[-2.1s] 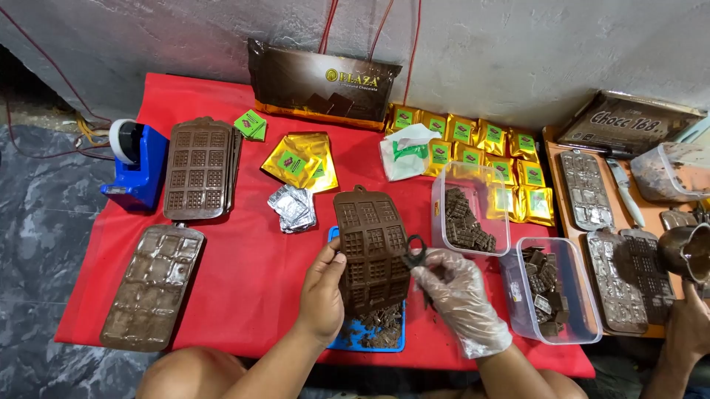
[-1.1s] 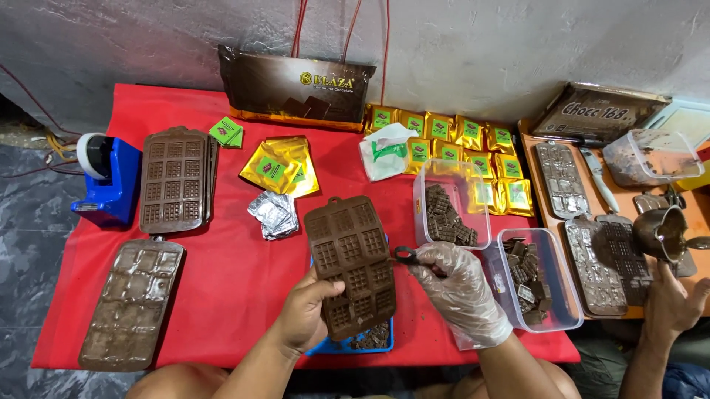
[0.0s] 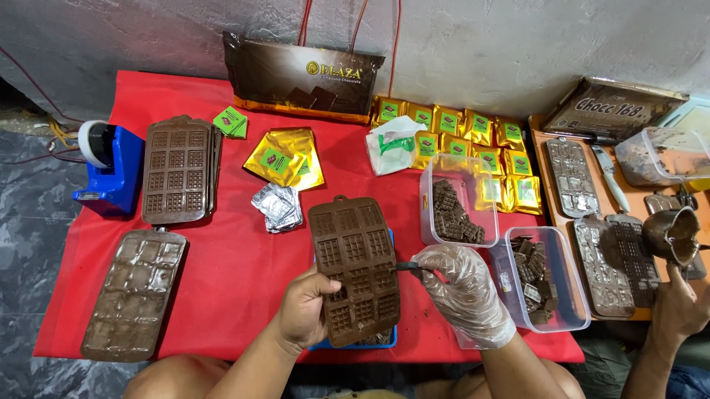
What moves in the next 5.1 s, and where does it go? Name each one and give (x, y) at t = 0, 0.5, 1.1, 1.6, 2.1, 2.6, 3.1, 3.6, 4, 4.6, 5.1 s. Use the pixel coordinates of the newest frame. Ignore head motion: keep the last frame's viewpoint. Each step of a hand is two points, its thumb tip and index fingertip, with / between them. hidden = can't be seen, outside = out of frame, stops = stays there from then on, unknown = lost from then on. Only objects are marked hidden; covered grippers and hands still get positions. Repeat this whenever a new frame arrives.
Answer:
brown silicone chocolate mold: (354, 269) (354, 269) (352, 273) (352, 274) (354, 276) (352, 273) (348, 270) (347, 270) (354, 272) (339, 260) (335, 251)
black-handled scissors: (413, 267) (409, 271) (408, 282) (407, 286) (407, 286) (405, 287) (398, 282) (391, 286) (403, 268) (403, 273) (394, 271)
left hand: (336, 285)/(359, 257) (332, 281)/(357, 253) (327, 277)/(354, 253) (325, 275)/(357, 255) (327, 277)/(357, 256) (326, 274)/(356, 253) (324, 275)/(353, 251) (325, 277)/(356, 251) (335, 290)/(355, 262) (325, 277)/(338, 250) (334, 262)/(333, 227)
right hand: (421, 265)/(416, 261) (421, 267)/(414, 265) (419, 275)/(410, 274) (416, 278)/(408, 277) (419, 277)/(410, 276) (419, 281)/(412, 277) (410, 280)/(405, 274) (400, 285)/(396, 277) (415, 270)/(411, 266) (401, 279)/(402, 273) (413, 266)/(413, 270)

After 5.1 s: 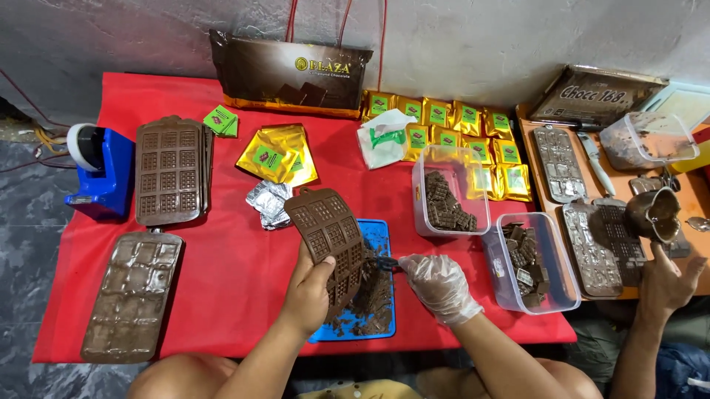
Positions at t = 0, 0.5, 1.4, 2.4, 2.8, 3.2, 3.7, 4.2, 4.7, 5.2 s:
black-handled scissors: (389, 264) (409, 259) (384, 265) (376, 264) (372, 268) (376, 263) (371, 271) (372, 270) (375, 266) (372, 270)
left hand: (329, 257)/(328, 223) (322, 251)/(323, 223) (324, 255)/(322, 229) (321, 255)/(314, 225) stops
right hand: (408, 258)/(408, 262) (425, 254)/(425, 261) (385, 270)/(387, 263) (381, 269)/(383, 264) (377, 271)/(381, 268) (379, 269)/(383, 263) (374, 276)/(379, 268) (376, 275)/(380, 269) (376, 271)/(383, 265) (374, 277)/(380, 269)

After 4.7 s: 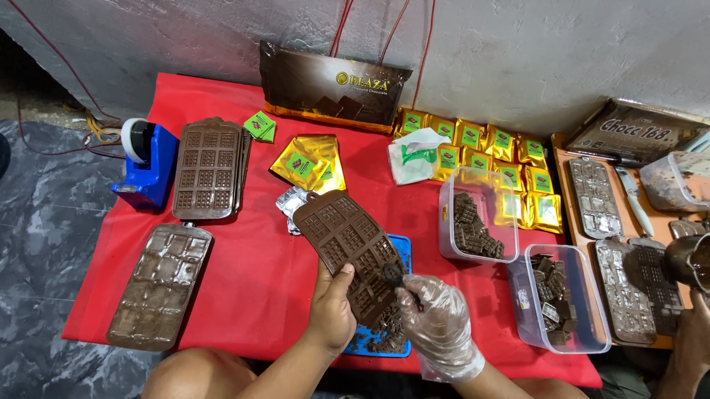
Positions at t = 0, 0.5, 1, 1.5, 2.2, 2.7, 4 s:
brown silicone chocolate mold: (349, 254) (354, 255) (354, 255) (353, 253) (360, 243) (363, 245) (372, 244)
black-handled scissors: (399, 280) (395, 285) (387, 288) (406, 276) (417, 263) (416, 263) (396, 283)
left hand: (348, 266)/(341, 235) (351, 267)/(343, 235) (351, 267)/(344, 237) (349, 266)/(345, 236) (362, 275)/(367, 242) (362, 273)/(369, 241) (370, 277)/(379, 244)
right hand: (400, 285)/(408, 281) (396, 292)/(404, 284) (394, 293)/(396, 290) (408, 282)/(414, 278) (425, 272)/(422, 263) (427, 271)/(422, 265) (403, 290)/(407, 281)

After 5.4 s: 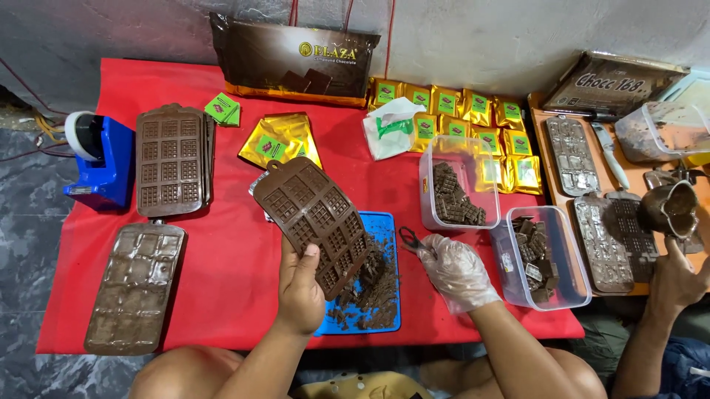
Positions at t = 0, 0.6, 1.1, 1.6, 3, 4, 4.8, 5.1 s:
brown silicone chocolate mold: (316, 224) (332, 230) (354, 239) (344, 220) (357, 236) (360, 235) (362, 247) (361, 246)
black-handled scissors: (413, 242) (426, 243) (407, 250) (414, 227) (381, 254) (380, 256) stops
left hand: (312, 246)/(305, 208) (330, 248)/(314, 206) (341, 252)/(352, 227) (341, 251)/(354, 232) (349, 252)/(365, 232) (353, 255)/(369, 244) stops
right hand: (423, 250)/(422, 247) (435, 254)/(430, 242) (400, 253)/(411, 245) (412, 238)/(418, 232) (392, 254)/(390, 246) (389, 252)/(386, 249) stops

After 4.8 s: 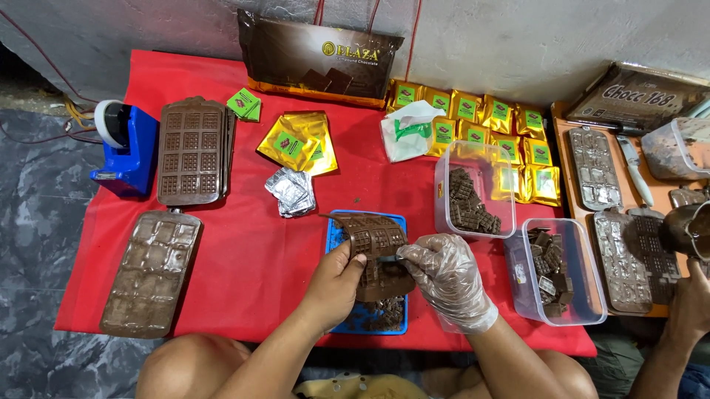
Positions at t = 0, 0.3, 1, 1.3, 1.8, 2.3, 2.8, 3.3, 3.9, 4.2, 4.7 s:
brown silicone chocolate mold: (376, 248) (375, 248) (375, 242) (376, 241) (375, 237) (371, 234) (376, 224) (377, 233) (352, 222) (348, 217) (350, 223)
black-handled scissors: (393, 258) (393, 263) (388, 262) (389, 259) (385, 267) (384, 267) (389, 258) (395, 254) (407, 246) (410, 241) (413, 255)
left hand: (363, 254)/(382, 241) (364, 255)/(383, 242) (362, 253)/(378, 235) (363, 251)/(379, 240) (361, 251)/(378, 236) (362, 249)/(378, 233) (362, 251)/(377, 232) (356, 250)/(371, 231) (340, 236)/(347, 207) (334, 239)/(340, 205) (337, 241)/(340, 208)
right hand: (403, 254)/(401, 251) (402, 257)/(403, 256) (396, 257)/(393, 256) (398, 256)/(396, 254) (401, 264)/(397, 269) (397, 265)/(395, 263) (403, 260)/(398, 259) (410, 255)/(407, 249) (411, 254)/(413, 246) (418, 252)/(419, 245) (427, 262)/(424, 259)

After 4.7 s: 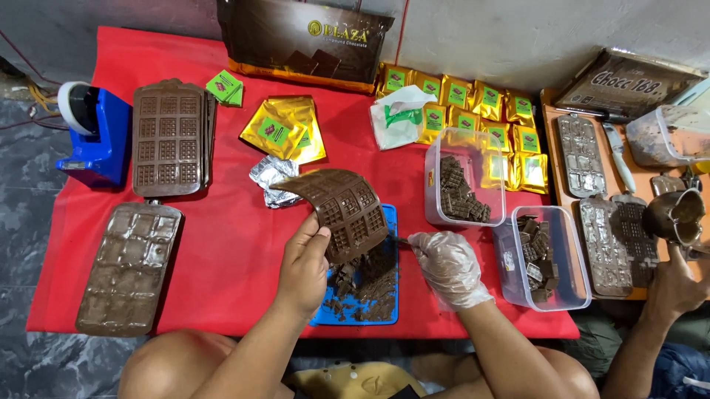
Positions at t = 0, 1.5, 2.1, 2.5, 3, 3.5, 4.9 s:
brown silicone chocolate mold: (342, 211) (368, 221) (366, 217) (364, 212) (366, 208) (368, 209) (367, 224)
black-handled scissors: (405, 242) (376, 250) (373, 252) (376, 247) (388, 239) (389, 238) (383, 248)
left hand: (328, 230)/(331, 195) (354, 236)/(368, 218) (351, 235)/(362, 212) (355, 236)/(365, 211) (361, 242)/(371, 216) (366, 244)/(374, 218) (342, 231)/(352, 209)
right hand: (419, 248)/(416, 245) (392, 255)/(387, 246) (391, 256)/(387, 249) (393, 255)/(389, 247) (399, 246)/(400, 238) (400, 245)/(396, 239) (401, 255)/(397, 248)

